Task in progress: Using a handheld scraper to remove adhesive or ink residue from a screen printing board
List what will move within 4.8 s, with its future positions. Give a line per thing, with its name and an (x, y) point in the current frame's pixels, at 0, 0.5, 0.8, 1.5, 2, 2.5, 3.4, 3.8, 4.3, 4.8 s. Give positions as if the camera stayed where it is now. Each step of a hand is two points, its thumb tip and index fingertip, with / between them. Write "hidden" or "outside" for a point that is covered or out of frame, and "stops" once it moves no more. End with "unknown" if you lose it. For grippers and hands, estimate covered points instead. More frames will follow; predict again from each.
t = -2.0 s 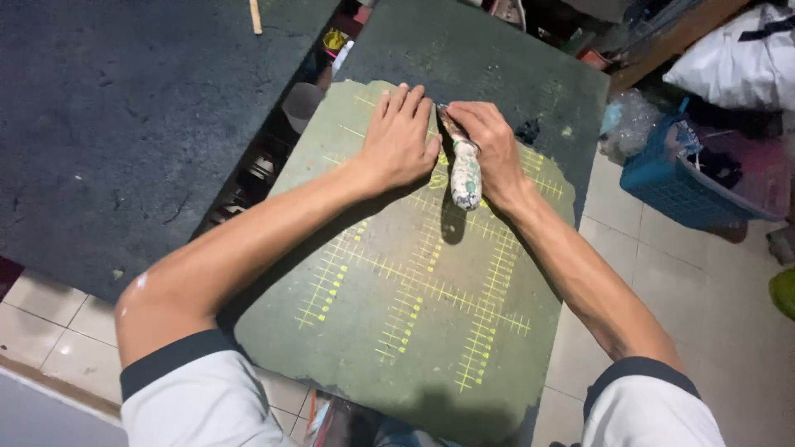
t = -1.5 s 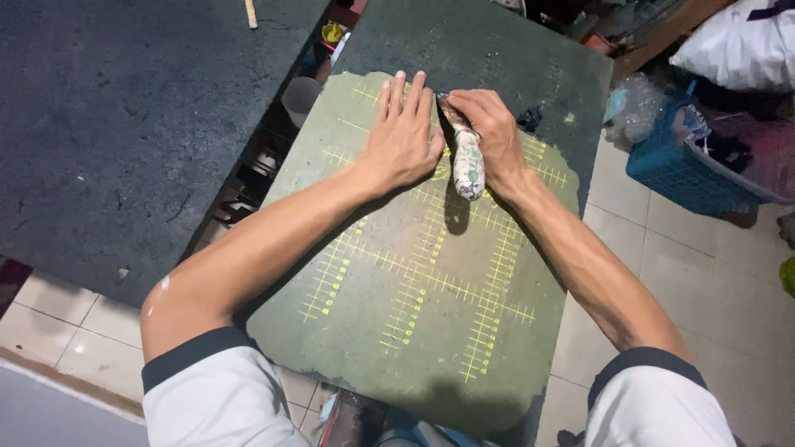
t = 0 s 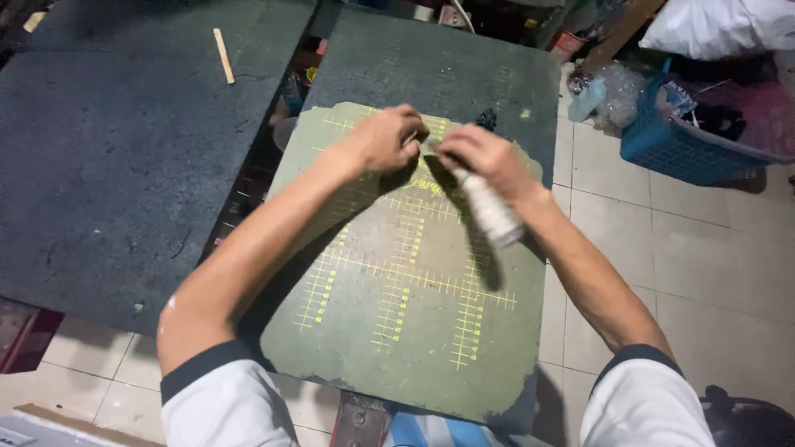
paint-crusted scraper with white handle: (476, 192) (466, 213) (469, 218) (467, 216) (469, 215) (468, 216) (497, 183) (560, 156) (558, 152) (510, 201)
dark clump of scraped residue: (487, 119) (488, 119) (491, 120) (499, 122) (509, 117) (487, 102) (447, 74) (450, 68) stops
left hand: (417, 145)/(423, 138) (490, 129)/(510, 104) (493, 126)/(497, 126) (485, 115)/(516, 112) (518, 141)/(517, 128) (518, 125)/(527, 127) (452, 66)/(459, 65) (455, 62)/(447, 24) (481, 129)/(508, 109) (487, 159)/(492, 151)
right hand: (443, 170)/(441, 148) (465, 175)/(438, 160) (448, 182)/(429, 167) (451, 180)/(430, 167) (448, 182)/(432, 174) (446, 179)/(429, 173) (460, 158)/(461, 142) (518, 117)/(521, 105) (491, 130)/(517, 107) (506, 161)/(503, 153)

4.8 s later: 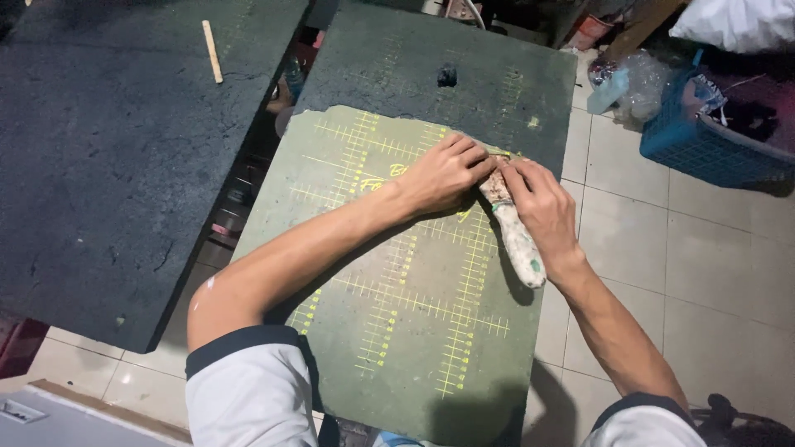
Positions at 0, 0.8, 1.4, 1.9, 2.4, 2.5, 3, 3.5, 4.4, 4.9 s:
paint-crusted scraper with white handle: (508, 221) (488, 212) (495, 208) (489, 205) (488, 203) (490, 204) (487, 205) (494, 206) (487, 204) (498, 204)
left hand: (486, 175)/(492, 166) (477, 167)/(486, 158) (478, 160)/(489, 152) (475, 161)/(486, 152) (477, 159)/(484, 153) (477, 158)/(484, 153) (475, 159)/(482, 154) (476, 162)/(484, 156) (475, 159)/(481, 154) (480, 162)/(489, 153)

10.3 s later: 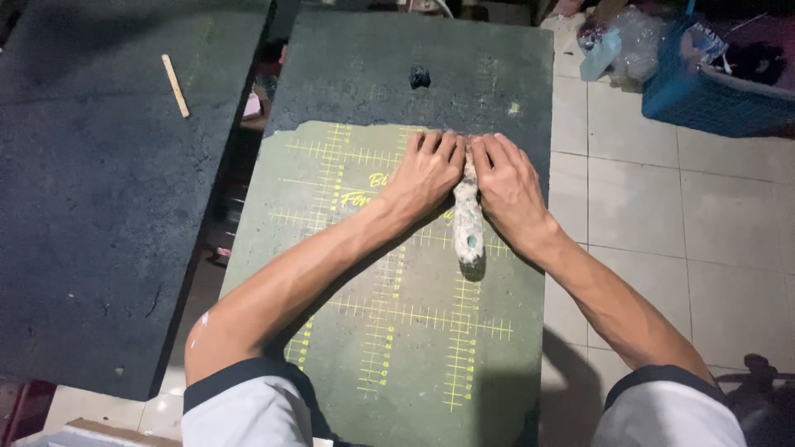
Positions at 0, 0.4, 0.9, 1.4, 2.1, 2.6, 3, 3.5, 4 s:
paint-crusted scraper with white handle: (466, 200) (470, 201) (467, 196) (460, 199) (466, 195) (462, 196) (457, 191) (459, 175) (427, 144)
left hand: (448, 161)/(460, 142) (452, 163)/(461, 148) (450, 159)/(458, 143) (450, 152)/(456, 139) (450, 145)/(455, 134) (447, 155)/(453, 140) (443, 153)/(452, 134) (439, 131)/(450, 122) (412, 111)/(420, 102)
right hand: (483, 160)/(472, 148) (477, 165)/(470, 152) (483, 161)/(470, 148) (474, 159)/(468, 146) (481, 154)/(467, 139) (481, 162)/(467, 147) (476, 154)/(464, 143) (471, 140)/(464, 127) (465, 127)/(468, 93)

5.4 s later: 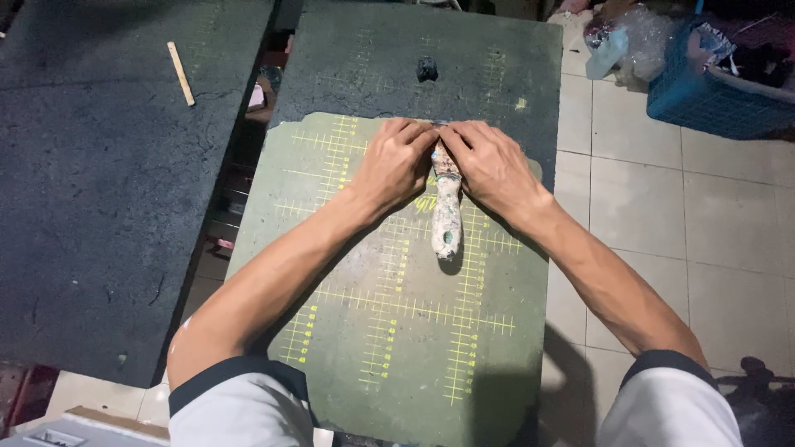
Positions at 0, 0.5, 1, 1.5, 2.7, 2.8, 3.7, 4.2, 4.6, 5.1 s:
paint-crusted scraper with white handle: (447, 192) (443, 187) (448, 187) (446, 189) (454, 183) (456, 183) (459, 182) (460, 183) (468, 174) (465, 180)
left hand: (427, 150)/(438, 140) (426, 148)/(437, 136) (426, 148)/(435, 136) (425, 146)/(434, 136) (432, 145)/(439, 137) (434, 146)/(440, 137) (445, 150)/(455, 140) (444, 155)/(451, 143) (451, 147)/(463, 135) (448, 156)/(458, 144)
right hand: (457, 150)/(446, 141) (454, 145)/(444, 134) (456, 145)/(443, 136) (454, 145)/(442, 136) (448, 152)/(446, 139) (443, 156)/(447, 138) (449, 154)/(451, 136) (446, 157)/(453, 137) (458, 149)/(456, 135) (484, 156)/(474, 139)

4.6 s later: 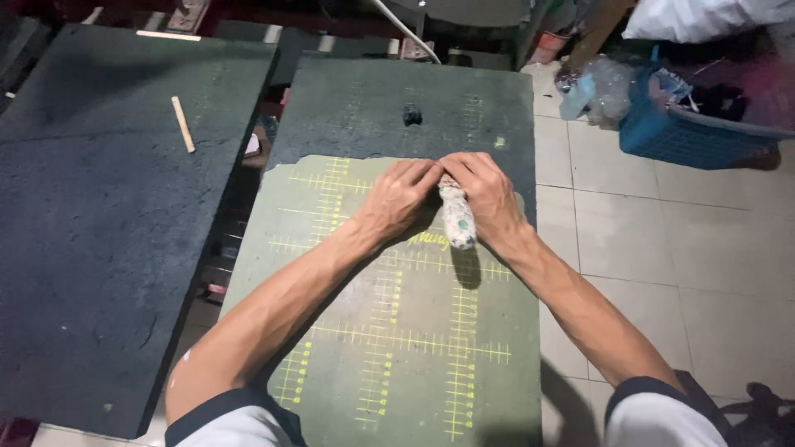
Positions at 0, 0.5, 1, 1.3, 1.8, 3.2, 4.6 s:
paint-crusted scraper with white handle: (455, 206) (452, 212) (450, 212) (448, 207) (442, 199) (446, 202) (436, 198)
left hand: (436, 181)/(447, 170) (435, 190)/(443, 179) (433, 191)/(446, 167) (428, 189)/(438, 172) (426, 181)/(435, 171) (427, 175)/(434, 168) (418, 167)/(424, 162)
right hand: (444, 184)/(441, 170) (468, 189)/(458, 174) (466, 181)/(453, 174) (458, 187)/(449, 175) (456, 177)/(446, 169) (457, 173)/(447, 170) (449, 169)/(439, 166)

